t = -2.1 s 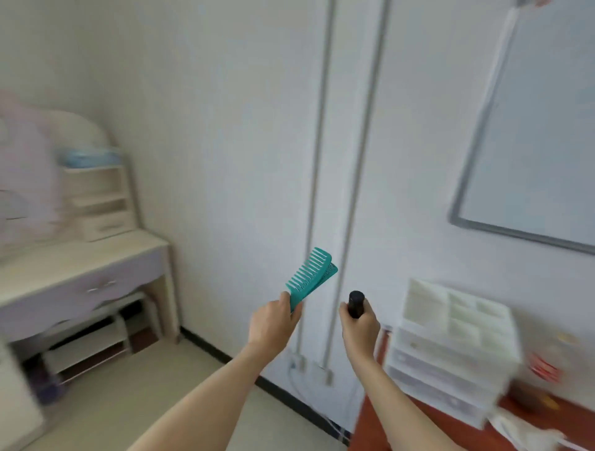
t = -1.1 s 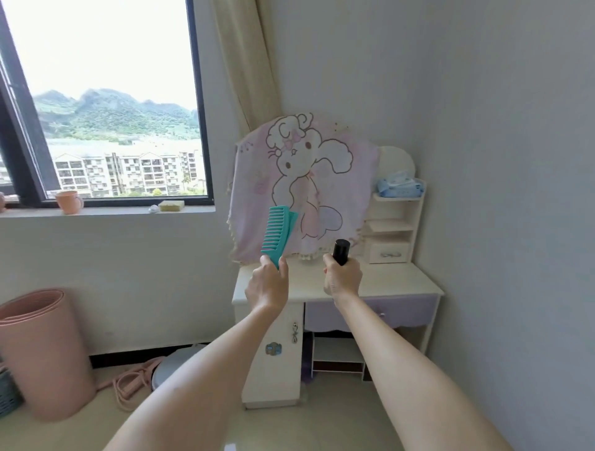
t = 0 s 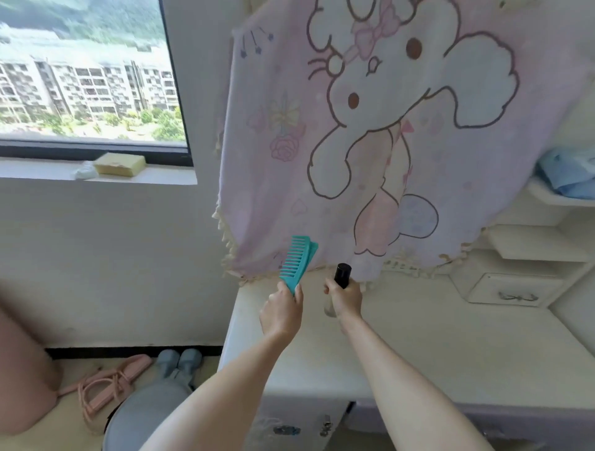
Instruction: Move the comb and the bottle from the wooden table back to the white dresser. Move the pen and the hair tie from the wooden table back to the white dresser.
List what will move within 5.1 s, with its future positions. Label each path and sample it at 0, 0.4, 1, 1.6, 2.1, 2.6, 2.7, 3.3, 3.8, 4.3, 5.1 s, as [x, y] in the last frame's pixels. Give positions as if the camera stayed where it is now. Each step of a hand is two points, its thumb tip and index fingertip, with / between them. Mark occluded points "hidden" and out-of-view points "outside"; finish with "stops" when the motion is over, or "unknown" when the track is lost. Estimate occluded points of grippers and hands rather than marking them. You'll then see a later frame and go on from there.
teal combs: [297, 263] [302, 292] [309, 301] stops
foundation bottle with black cap: [340, 281] [331, 299] [326, 294] [325, 302] stops
left hand: [295, 282]/[285, 292] [301, 305]/[296, 313] [306, 317]/[302, 315] [309, 287]/[308, 265] [439, 270]/[448, 240] unknown
right hand: [329, 283]/[329, 286] [318, 296]/[319, 294] [313, 294]/[317, 290] [344, 315]/[341, 291] [488, 299]/[522, 289] unknown

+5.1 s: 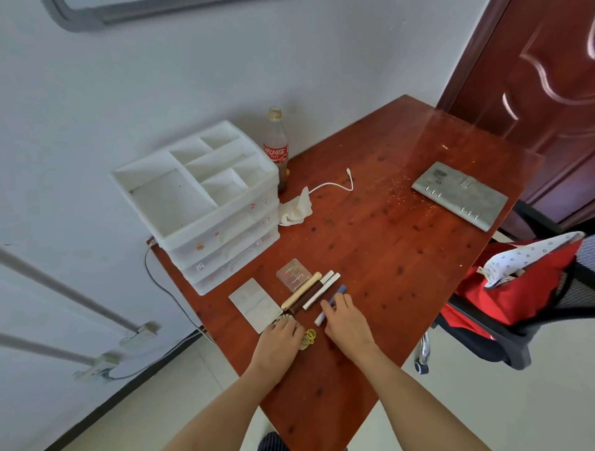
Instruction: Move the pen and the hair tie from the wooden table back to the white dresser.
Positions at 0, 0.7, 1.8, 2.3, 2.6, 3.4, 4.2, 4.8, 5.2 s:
yellow and beige hair ties: [306, 338] [305, 319] outside hidden hidden hidden hidden hidden hidden
blue pen: [330, 305] [335, 307] outside hidden hidden hidden hidden hidden hidden
left hand: [286, 369]/[294, 347] [293, 325]/[300, 306] outside unknown
right hand: [337, 341]/[328, 318] [338, 330]/[333, 313] outside unknown

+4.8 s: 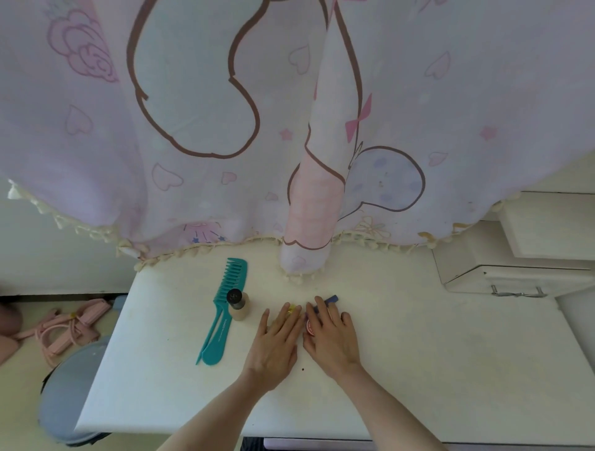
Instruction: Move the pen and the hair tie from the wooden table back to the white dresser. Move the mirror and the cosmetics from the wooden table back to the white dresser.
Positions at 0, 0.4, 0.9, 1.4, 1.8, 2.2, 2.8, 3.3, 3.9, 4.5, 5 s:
yellow and beige hair ties: [292, 309] [273, 302] [261, 299] [257, 326] stops
blue pen: [322, 305] [315, 311] [301, 304] [301, 310] stops
small round pink jar: [309, 326] [310, 329] [294, 322] hidden hidden hidden hidden hidden hidden hidden hidden
left hand: [294, 350]/[299, 320] [294, 339]/[279, 324] [285, 345]/[273, 321] [308, 328]/[305, 295] [441, 342]/[481, 291] unknown
right hand: [308, 330]/[313, 314] [312, 331]/[313, 316] [297, 334]/[295, 313] [344, 326]/[345, 294] [490, 360]/[512, 322] unknown

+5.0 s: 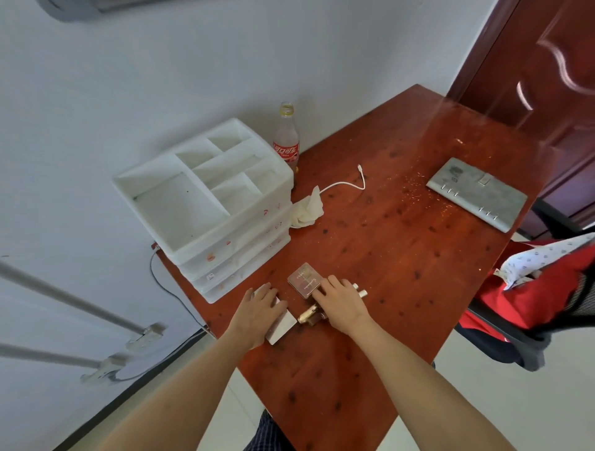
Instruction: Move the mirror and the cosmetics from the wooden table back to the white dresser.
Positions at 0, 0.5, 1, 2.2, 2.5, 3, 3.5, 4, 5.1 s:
flat silver rectangular mirror: [278, 323] [285, 314] [267, 298] hidden hidden hidden hidden hidden hidden
gold, brown and silver cosmetic sticks: [316, 311] [326, 293] [305, 280] hidden hidden hidden hidden hidden hidden
left hand: [265, 327]/[285, 296] [282, 329]/[286, 292] [284, 311]/[251, 284] unknown
right hand: [341, 334]/[328, 310] [334, 304]/[338, 294] [307, 288]/[319, 276] unknown

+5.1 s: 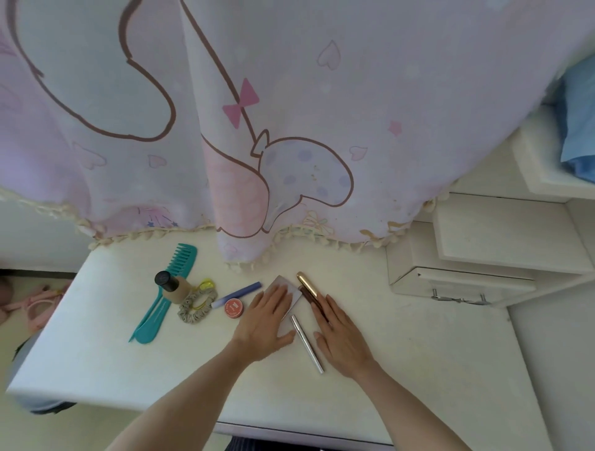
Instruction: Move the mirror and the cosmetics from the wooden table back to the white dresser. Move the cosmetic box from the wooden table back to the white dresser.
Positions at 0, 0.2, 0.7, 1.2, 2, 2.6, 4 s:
flat silver rectangular mirror: [282, 295] [279, 298] [282, 290] [274, 298] [272, 323] stops
gold, brown and silver cosmetic sticks: [311, 298] [313, 308] [313, 308] [300, 294] [297, 336] stops
left hand: [295, 330]/[285, 300] [295, 351]/[277, 317] [303, 312]/[287, 308] [273, 339]/[272, 325] [315, 319]/[318, 288] unknown
right hand: [318, 333]/[317, 306] [311, 358]/[309, 320] [313, 358]/[313, 321] [292, 335]/[293, 312] [351, 327]/[363, 303] unknown

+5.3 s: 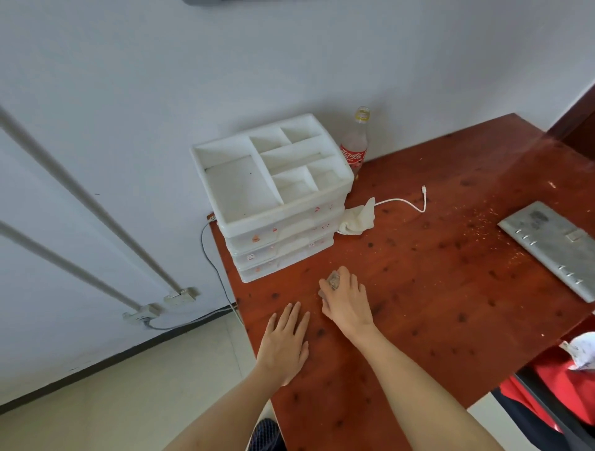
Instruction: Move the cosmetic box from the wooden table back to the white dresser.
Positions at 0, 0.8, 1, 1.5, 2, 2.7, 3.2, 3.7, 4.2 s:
small clear pink cosmetic box: [333, 281] outside outside hidden hidden hidden outside outside outside
left hand: [309, 338]/[306, 313] outside outside unknown
right hand: [331, 310]/[332, 292] outside outside unknown

